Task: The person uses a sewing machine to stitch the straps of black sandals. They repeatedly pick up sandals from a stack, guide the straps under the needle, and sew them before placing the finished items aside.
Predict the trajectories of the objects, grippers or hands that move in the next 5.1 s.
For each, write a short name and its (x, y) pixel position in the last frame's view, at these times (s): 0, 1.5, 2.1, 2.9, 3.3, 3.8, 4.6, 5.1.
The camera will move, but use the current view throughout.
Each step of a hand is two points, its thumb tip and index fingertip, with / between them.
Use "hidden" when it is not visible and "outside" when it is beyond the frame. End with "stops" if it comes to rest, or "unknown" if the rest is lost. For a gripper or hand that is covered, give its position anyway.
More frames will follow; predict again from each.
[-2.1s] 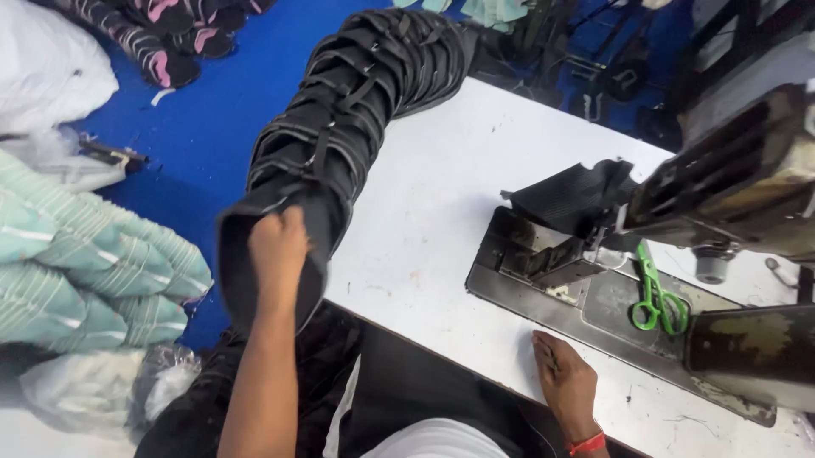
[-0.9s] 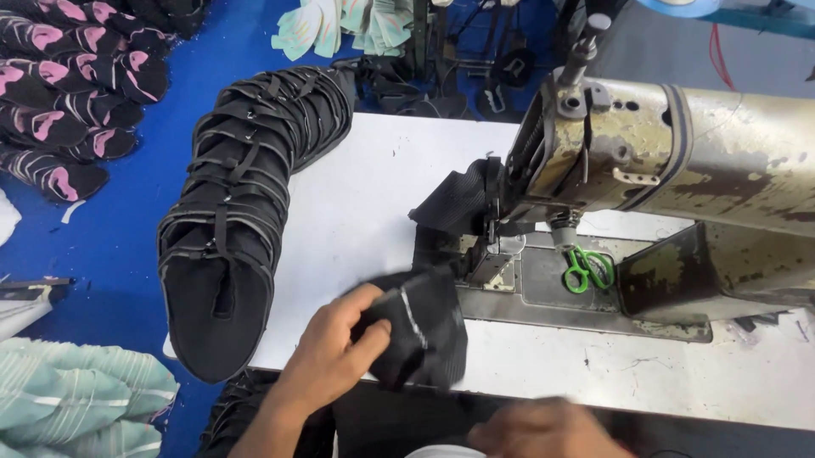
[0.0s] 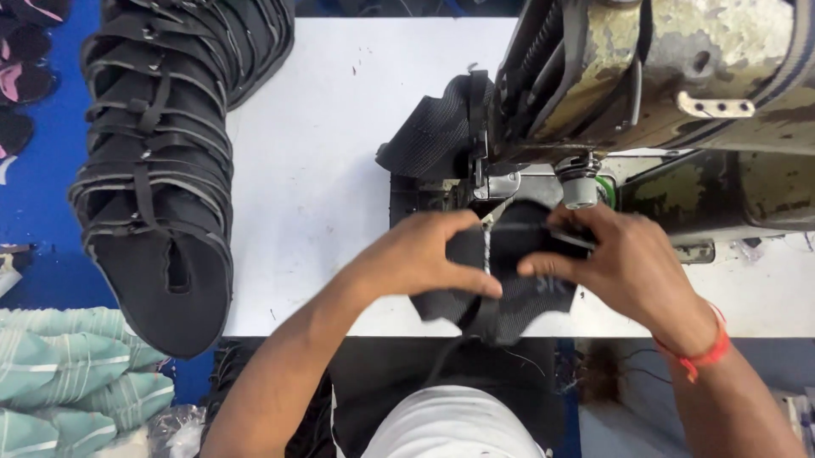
black shoe upper with strap: (503, 274) (486, 213) (462, 216) (464, 215) (467, 212) (465, 210) (467, 205) (466, 220)
small green-handled thread snips: (573, 238) (480, 300) (488, 319) (499, 344) (496, 340) (517, 337) (517, 231) hidden
left hand: (497, 300)/(475, 258) (478, 210)/(459, 193) (464, 244)/(445, 191) (453, 255)/(448, 198) (451, 252)/(449, 195) (468, 243)/(445, 197) (464, 209)/(448, 171) (465, 196)/(452, 161)
right hand: (532, 278)/(555, 234) (479, 285)/(460, 239) (505, 243)/(510, 230) (485, 305)/(477, 282) (481, 302)/(479, 281) (478, 307)/(485, 284) (507, 208)/(503, 184) (526, 195)/(522, 178)

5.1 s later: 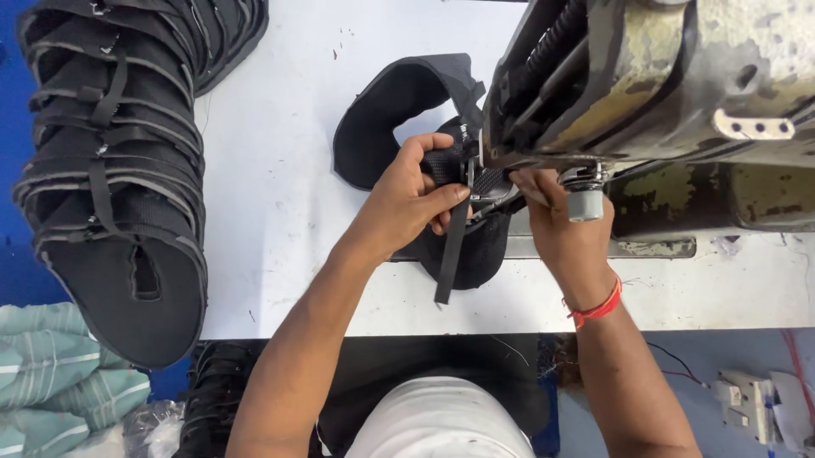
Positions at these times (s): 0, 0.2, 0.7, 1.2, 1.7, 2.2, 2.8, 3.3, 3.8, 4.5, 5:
black shoe upper with strap: (465, 210) (462, 211) (458, 220) (469, 162) (439, 182) (442, 172) (444, 177) (460, 186) (470, 194) (495, 203) (495, 203)
black shoe upper with strap: (401, 114) (401, 114) (401, 114) (401, 114) (401, 114) (401, 114) (401, 114) (401, 114) (397, 273) (332, 180) (336, 189)
small green-handled thread snips: hidden hidden hidden hidden (512, 245) (507, 227) (514, 230) (522, 234) (528, 240) (421, 206) hidden
left hand: (464, 186)/(449, 145) (469, 189)/(451, 147) (472, 189)/(454, 146) (443, 137)/(433, 168) (449, 190)/(446, 176) (458, 175)/(456, 157) (458, 177)/(451, 160) (360, 168)/(361, 164) (416, 176)/(383, 195) (335, 201)/(302, 232) (353, 231)/(323, 263)
right hand: (528, 182)/(525, 164) (523, 169)/(523, 158) (524, 173)/(526, 166) (537, 149)/(538, 145) (504, 231)/(487, 186) (514, 226)/(497, 171) (512, 233)/(503, 171) (524, 242)/(520, 177) (521, 247)/(522, 181) (418, 223)/(446, 200) (391, 227)/(418, 220)

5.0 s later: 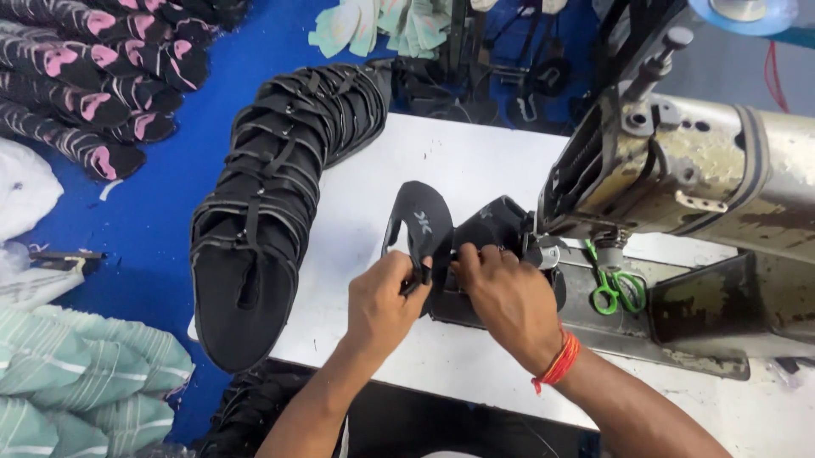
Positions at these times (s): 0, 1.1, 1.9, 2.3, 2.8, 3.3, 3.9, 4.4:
black shoe upper with strap: (420, 235) (501, 130) hidden hidden hidden hidden hidden hidden
left hand: (431, 263)/(406, 280) (420, 302)/(400, 277) (416, 309)/(400, 290) stops
right hand: (456, 269)/(477, 267) (539, 398)/(537, 373) (544, 383)/(545, 368) (545, 380)/(548, 368) (546, 380)/(548, 368) (547, 390)/(546, 367) (546, 386)/(545, 365) (544, 383)/(543, 365)

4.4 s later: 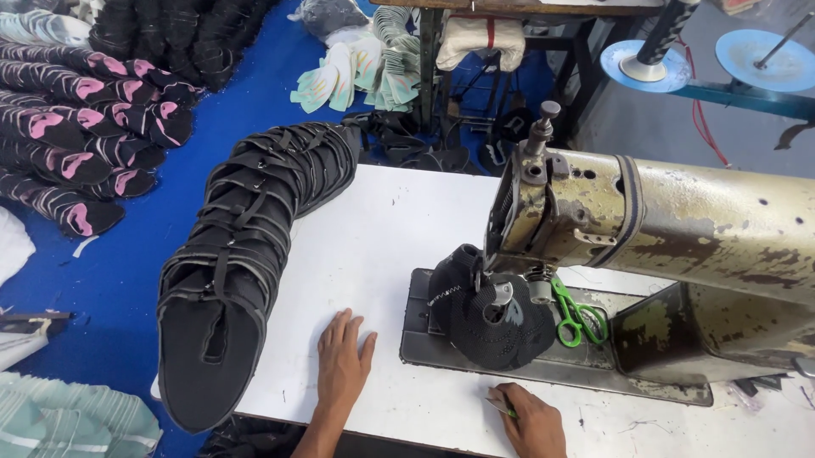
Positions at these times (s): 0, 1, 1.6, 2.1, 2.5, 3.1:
black shoe upper with strap: (488, 312) (488, 312) (488, 312) (450, 284) (425, 287) (424, 282)
small green-handled thread snips: (503, 405) hidden (474, 389) (470, 381) (462, 339) (461, 341)
left hand: (373, 337)/(358, 321) (367, 343)/(357, 330) (367, 300)/(362, 292) (416, 262)/(429, 263) (420, 315)/(415, 291) (411, 302)/(411, 283)
right hand: (500, 405)/(498, 386) (473, 418)/(473, 417) (477, 394)/(476, 370) (447, 370)/(452, 352) (464, 329)/(457, 299) (463, 320)/(453, 298)

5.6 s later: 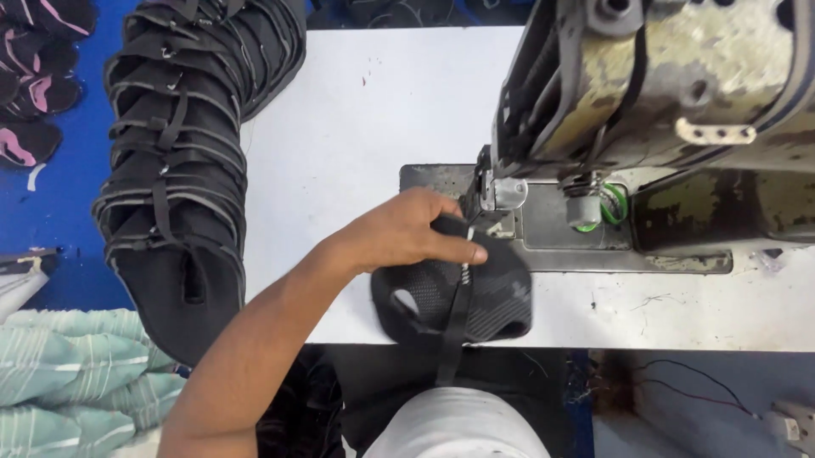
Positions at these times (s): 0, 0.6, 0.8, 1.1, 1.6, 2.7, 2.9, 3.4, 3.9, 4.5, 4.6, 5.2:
black shoe upper with strap: (456, 286) (480, 280) (480, 277) (474, 273) (479, 277) (476, 270) (475, 267) (480, 282) (473, 263) (474, 256) (473, 253) (469, 233)
small green-handled thread snips: hidden (520, 366) (519, 335) (514, 344) (515, 353) (534, 310) (536, 308) (564, 262) hidden hidden hidden (503, 294)
left hand: (478, 262)/(453, 251) (476, 269)/(457, 253) (469, 271)/(456, 259) (457, 255)/(445, 256) (464, 261)/(450, 254) (463, 252)/(453, 255) (463, 253)/(453, 254) (467, 254)/(456, 255) (463, 224)/(458, 225) (462, 226)/(455, 220) (464, 225)/(454, 218) (424, 250)/(417, 213)
right hand: (652, 426)/(651, 412) (473, 350)/(472, 331) (481, 319)/(480, 313) (470, 339)/(473, 312) (472, 344)/(469, 337) (488, 313)/(500, 296) (487, 312)/(501, 295) (518, 258)/(537, 223) (499, 224)/(509, 203) (497, 216)/(498, 201) (499, 214)/(500, 199) (494, 258)/(489, 243)

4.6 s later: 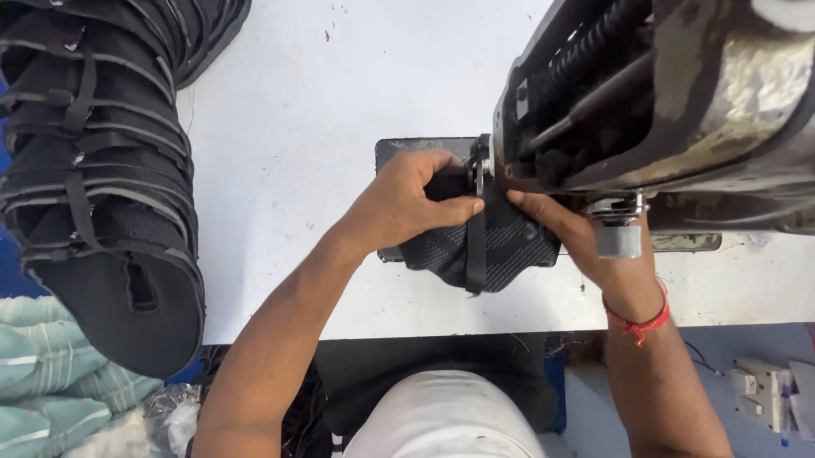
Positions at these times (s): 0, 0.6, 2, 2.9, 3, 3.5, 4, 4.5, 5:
black shoe upper with strap: (480, 233) (478, 217) (480, 221) (474, 206) (473, 202) (481, 208) (464, 190) (461, 189) (469, 191)
small green-handled thread snips: hidden (531, 301) (555, 286) (549, 214) (550, 213) (539, 216) (527, 219) (530, 218) (541, 212)
left hand: (478, 211)/(464, 199) (433, 243)/(426, 202) (477, 255)/(457, 209) (480, 195)/(460, 158) (481, 194)/(461, 157) (468, 176)/(444, 147) (470, 196)/(448, 157) (465, 194)/(444, 152) (426, 148)/(437, 141)
right hand: (521, 199)/(522, 180) (518, 257)/(515, 242) (518, 265)/(515, 233) (542, 204)/(536, 185) (545, 205)/(536, 187) (569, 179)/(571, 164) (539, 223)/(516, 172) (529, 230)/(520, 174) (537, 222)/(542, 182)

